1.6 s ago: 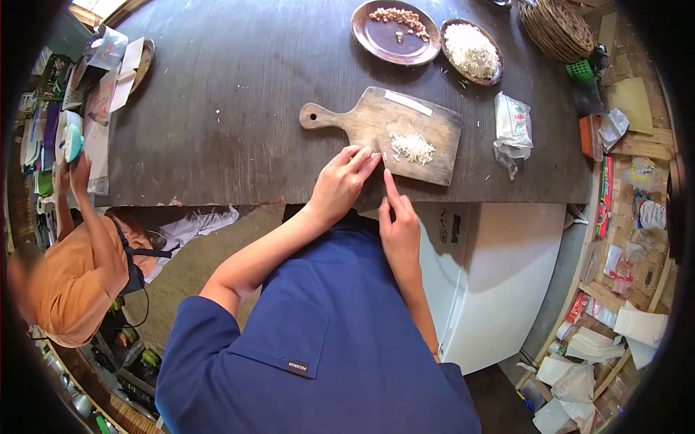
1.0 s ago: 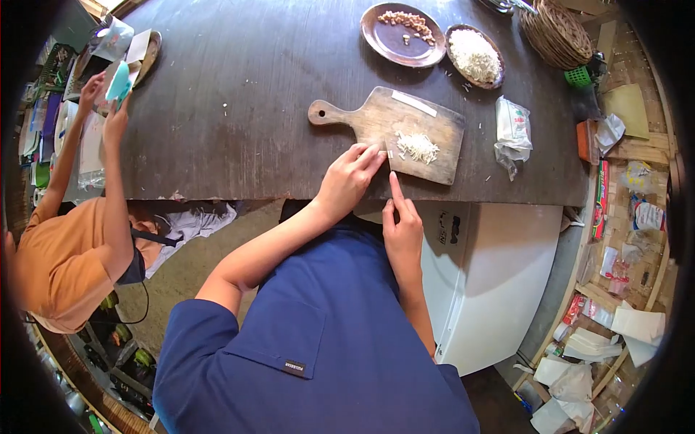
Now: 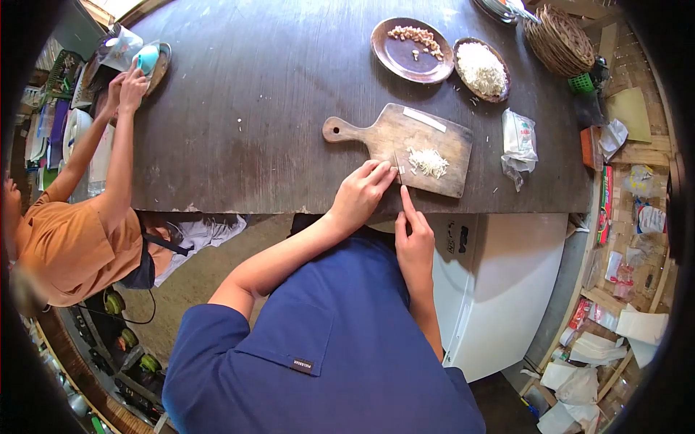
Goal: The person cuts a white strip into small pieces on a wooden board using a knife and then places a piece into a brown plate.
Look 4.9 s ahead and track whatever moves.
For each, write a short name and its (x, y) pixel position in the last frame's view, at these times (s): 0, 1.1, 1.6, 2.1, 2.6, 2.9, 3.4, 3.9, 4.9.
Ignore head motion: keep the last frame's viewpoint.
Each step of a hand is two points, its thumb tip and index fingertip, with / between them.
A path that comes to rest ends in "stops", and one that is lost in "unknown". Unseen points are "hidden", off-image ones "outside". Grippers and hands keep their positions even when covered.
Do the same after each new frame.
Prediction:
small kitchen knife: (401, 179) (398, 178) (398, 175) (396, 166) (398, 183) (397, 176) (395, 178) (392, 166) (395, 186)
right hand: (399, 216)/(404, 186) (397, 212)/(402, 183) (395, 212)/(401, 183) (396, 204)/(400, 174) (396, 218)/(401, 189) (395, 211)/(400, 182) (394, 211)/(398, 184) (393, 201)/(398, 173) (398, 219)/(401, 192)

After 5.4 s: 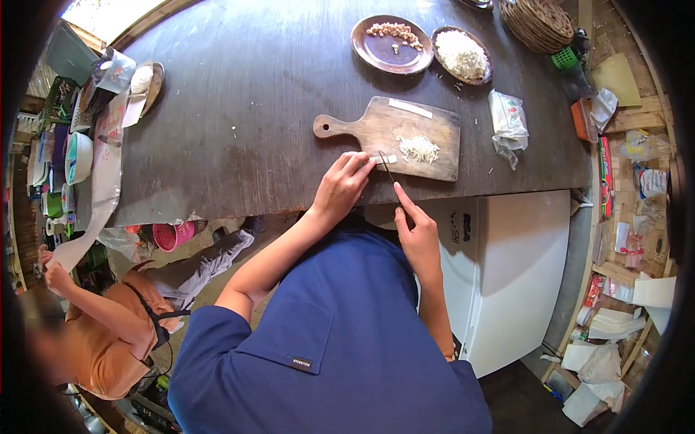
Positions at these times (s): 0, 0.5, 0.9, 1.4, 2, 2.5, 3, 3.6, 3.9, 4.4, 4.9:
small kitchen knife: (392, 179) (401, 174) (414, 179) (404, 191) (399, 181) (394, 164) (394, 162) (395, 175) (395, 176) (393, 170) (388, 157)
left hand: (363, 178)/(372, 160) (353, 166)/(363, 151) (379, 178)/(389, 161) (382, 183)/(391, 162) (383, 185)/(389, 161) stops
right hand: (398, 209)/(399, 183) (407, 201)/(408, 177) (415, 207)/(418, 184) (407, 222)/(408, 197) (400, 213)/(401, 189) (396, 193)/(397, 171) (396, 191)/(397, 170) (396, 204)/(398, 181) (394, 201)/(396, 180) (392, 200)/(395, 177) (387, 184)/(390, 160)

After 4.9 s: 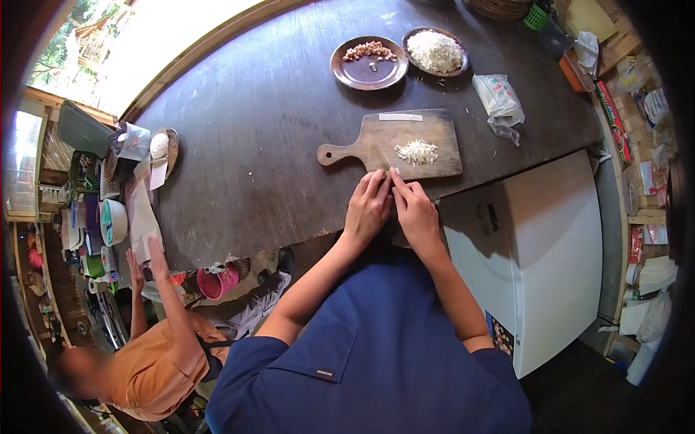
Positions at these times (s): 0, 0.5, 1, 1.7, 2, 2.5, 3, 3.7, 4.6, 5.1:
small kitchen knife: (389, 167) (394, 173) (395, 181) (389, 172) (386, 166) (391, 177) (391, 178) (389, 178) (388, 179) (384, 171)
right hand: (394, 192)/(391, 170) (399, 201)/(396, 178) (401, 211)/(398, 189) (397, 202)/(393, 181) (393, 196)/(390, 175) (397, 204)/(394, 181) (397, 207)/(394, 186) (396, 206)/(393, 184) (395, 206)/(391, 184) (393, 197)/(389, 174)

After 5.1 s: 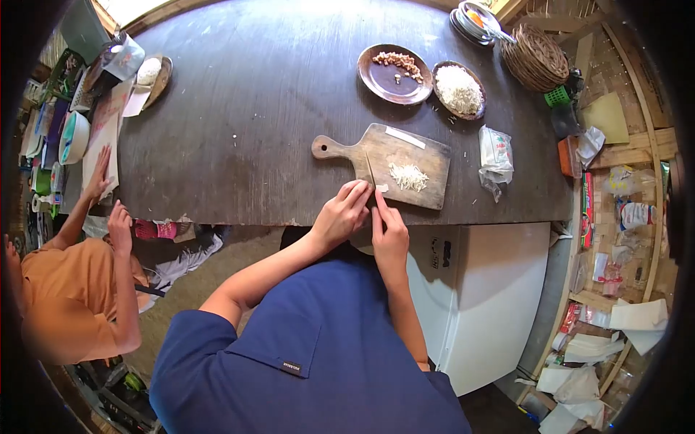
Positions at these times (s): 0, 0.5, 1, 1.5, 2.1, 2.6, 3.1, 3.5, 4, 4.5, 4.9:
small kitchen knife: (375, 184) (380, 194) (380, 190) (379, 194) (379, 173) (397, 192) (401, 196) (393, 204) (393, 199) (391, 203) (390, 208)
short white strip: (369, 186) (370, 186) (369, 186) (369, 187) (370, 186) (370, 188) (380, 183) (378, 175) (382, 181) stops
left hand: (364, 209)/(368, 186) (365, 210)/(371, 188) (363, 209)/(369, 187) (366, 210)/(371, 188) (365, 210)/(372, 187) (366, 200)/(369, 186) (375, 189)/(381, 181) (378, 189)/(381, 183) (380, 193)/(381, 184) (376, 199)/(382, 186) (374, 199)/(383, 183)
right hand: (374, 211)/(379, 189) (380, 222)/(384, 200) (380, 217)/(384, 195) (379, 219)/(383, 197) (378, 197)/(383, 177) (395, 215)/(401, 195) (398, 220)/(404, 199) (390, 228)/(396, 207) (389, 226)/(396, 204) (388, 231)/(395, 209) (386, 234)/(393, 212)

